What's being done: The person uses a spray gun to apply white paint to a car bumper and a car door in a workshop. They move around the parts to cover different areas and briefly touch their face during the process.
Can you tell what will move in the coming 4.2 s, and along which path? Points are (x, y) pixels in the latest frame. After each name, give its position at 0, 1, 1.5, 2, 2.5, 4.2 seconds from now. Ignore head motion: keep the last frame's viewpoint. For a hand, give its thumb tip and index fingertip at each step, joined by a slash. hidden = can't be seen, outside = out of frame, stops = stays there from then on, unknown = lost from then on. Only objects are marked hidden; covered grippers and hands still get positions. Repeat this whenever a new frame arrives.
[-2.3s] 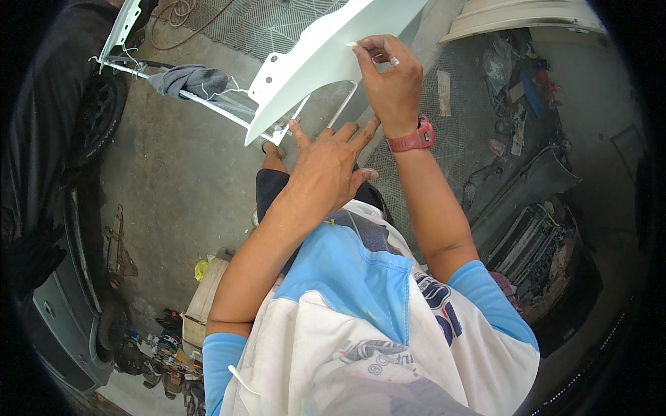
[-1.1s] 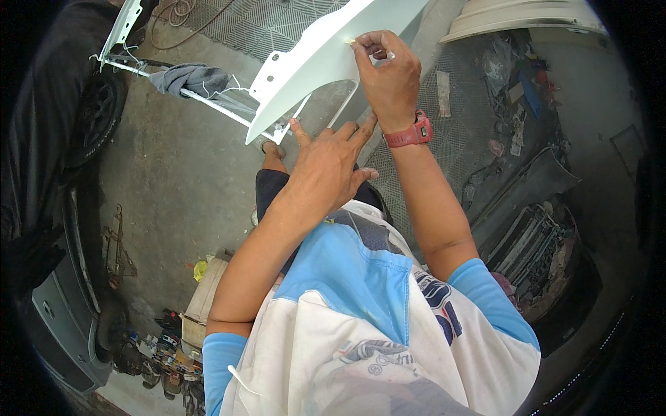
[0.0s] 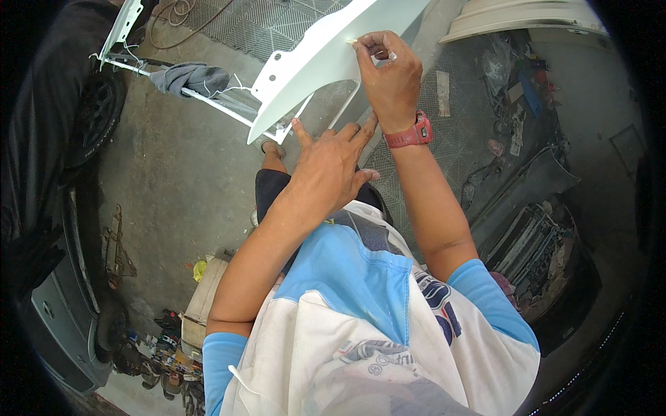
small pale piece of sandpaper: (353, 42) (197, 91) (215, 82) (230, 85) hidden hidden
left hand: (371, 173)/(371, 113) (337, 198)/(338, 160) (171, 214)/(165, 189) (96, 177)/(93, 161) (109, 162)/(112, 167) outside
right hand: (359, 46)/(364, 43) (208, 93)/(212, 76) (217, 87)/(225, 80) (227, 89)/(241, 86) (271, 114)/(281, 113) unknown

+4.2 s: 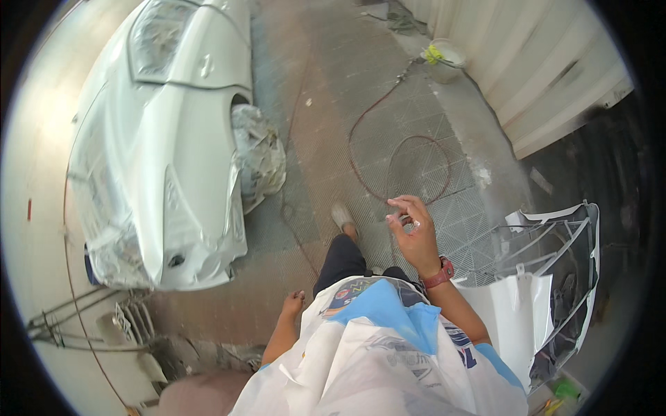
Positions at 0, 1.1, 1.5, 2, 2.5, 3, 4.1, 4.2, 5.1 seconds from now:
paint spray gun with cup: (415, 62) (415, 62) (418, 66) (411, 48) outside outside outside outside outside
red air hose: (366, 187) (366, 187) (366, 187) (361, 74) outside outside outside outside outside
left hand: (302, 292)/(300, 293) (421, 67)/(420, 67) (422, 73)/(418, 78) (422, 69)/(418, 75) outside outside outside/(225, 6) (224, 1)/(222, 7) (216, 6)/(216, 9)
right hand: (387, 219)/(388, 204) (427, 61)/(433, 64) (413, 67)/(422, 75) (407, 51)/(410, 56) outside outside outside outside outside

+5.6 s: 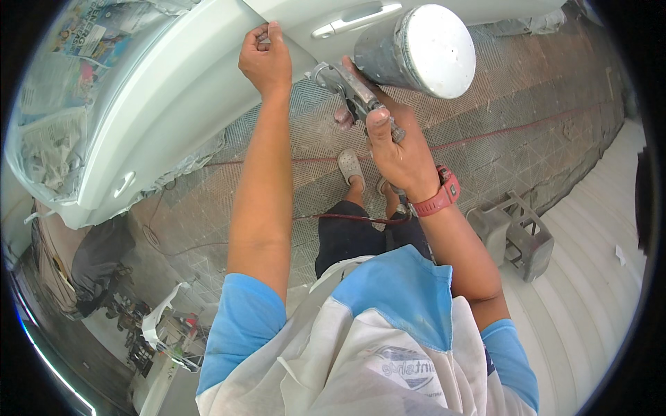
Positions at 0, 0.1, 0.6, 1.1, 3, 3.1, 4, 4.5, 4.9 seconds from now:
paint spray gun with cup: (369, 83) (370, 84) (368, 90) (366, 93) (566, 91) (567, 88) (359, 94) (404, 65) (467, 54)
red air hose: (343, 216) (344, 217) (342, 219) (339, 220) (478, 219) (473, 218) (367, 163) (393, 145) (434, 125)
left hand: (276, 24)/(272, 31) (277, 25)/(272, 32) (275, 26)/(273, 31) (273, 28)/(271, 31) (460, 218)/(450, 225) (440, 228)/(429, 231) (347, 181)/(341, 189) (379, 157)/(372, 162) (413, 138)/(405, 140)
right hand: (380, 111)/(345, 68) (382, 114)/(345, 67) (374, 122)/(346, 73) (364, 124)/(345, 77) (585, 104)/(552, 71) (589, 100)/(559, 68) (357, 101)/(348, 92) (407, 70)/(400, 76) (469, 56)/(459, 61)

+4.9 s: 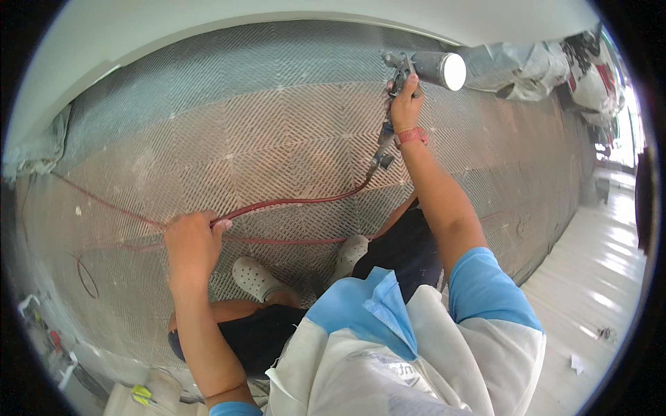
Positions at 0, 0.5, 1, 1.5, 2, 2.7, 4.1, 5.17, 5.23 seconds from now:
paint spray gun with cup: (410, 71) (480, 89) (478, 87) (319, 69) (171, 89) (333, 51) (473, 73) (122, 78) (120, 77)
red air hose: (286, 202) (335, 191) (314, 165) (213, 212) (153, 226) (244, 194) (296, 180) (157, 238) (157, 239)
left hand: (225, 223)/(210, 223) (264, 226)/(248, 229) (233, 222)/(219, 224) (142, 217)/(133, 221) (106, 222)/(101, 231) (192, 185)/(181, 190) (205, 195)/(192, 201) (97, 218)/(97, 228) (99, 215)/(97, 225)
right hand: (413, 73)/(391, 84) (482, 85)/(464, 88) (487, 83)/(465, 81) (314, 77)/(313, 60) (158, 103)/(165, 79) (328, 64)/(315, 65) (478, 76)/(452, 76) (115, 99)/(129, 76) (111, 91)/(124, 72)

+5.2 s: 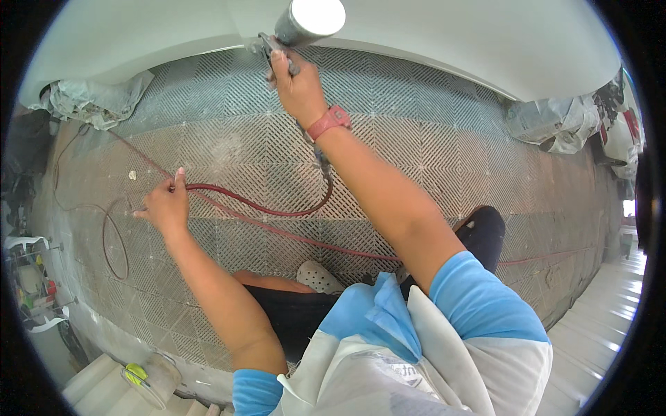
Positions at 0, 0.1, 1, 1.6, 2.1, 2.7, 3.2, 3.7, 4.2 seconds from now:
paint spray gun with cup: (281, 46) (279, 44) (524, 112) (559, 136) (569, 140) (482, 73) (318, 18) (432, 17) (543, 97)
red air hose: (255, 206) (255, 206) (420, 193) (453, 193) (449, 170) (348, 191) (263, 203) (311, 200) (424, 199)
left hand: (182, 170)/(171, 183) (185, 168)/(173, 181) (357, 185)/(339, 184) (394, 202)/(383, 193) (379, 181)/(364, 175) (262, 139)/(249, 147) (177, 163)/(173, 173) (226, 149)/(214, 161) (347, 156)/(327, 156)
right hand: (276, 59)/(280, 49) (276, 49)/(276, 43) (525, 118)/(507, 114) (562, 136)/(547, 135) (574, 138)/(558, 135) (487, 80)/(462, 75) (307, 24)/(307, 19) (439, 20)/(408, 28) (549, 105)/(526, 97)

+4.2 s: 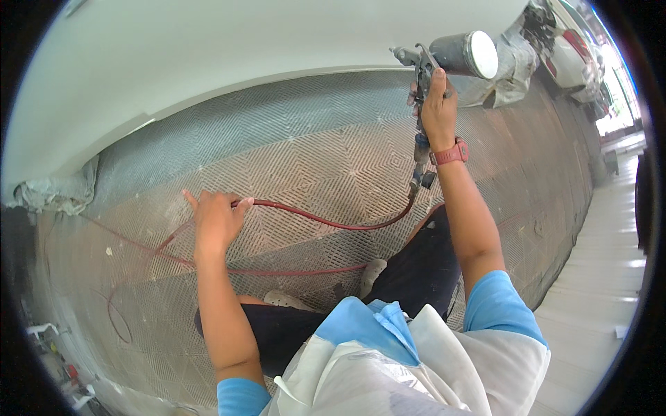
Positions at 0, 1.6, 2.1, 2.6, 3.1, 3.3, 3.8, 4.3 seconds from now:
paint spray gun with cup: (432, 62) (483, 67) (269, 40) (112, 78) (328, 1) (427, 19) (517, 62) (546, 72)
red air hose: (323, 220) (321, 217) (232, 248) (199, 260) (254, 229) (302, 216) (384, 192) (405, 178)
left hand: (250, 200)/(238, 204) (229, 179)/(220, 194) (166, 210)/(165, 225) (146, 234)/(145, 242) (193, 201)/(185, 212) (232, 192)/(220, 198) (291, 184)/(278, 190) (312, 191)/(302, 191)
right hand: (438, 68)/(415, 71) (497, 69)/(471, 74) (268, 39)/(256, 54) (100, 84)/(115, 88) outside/(310, 7) (435, 21)/(407, 25) (524, 65)/(501, 72) (552, 68)/(535, 69)

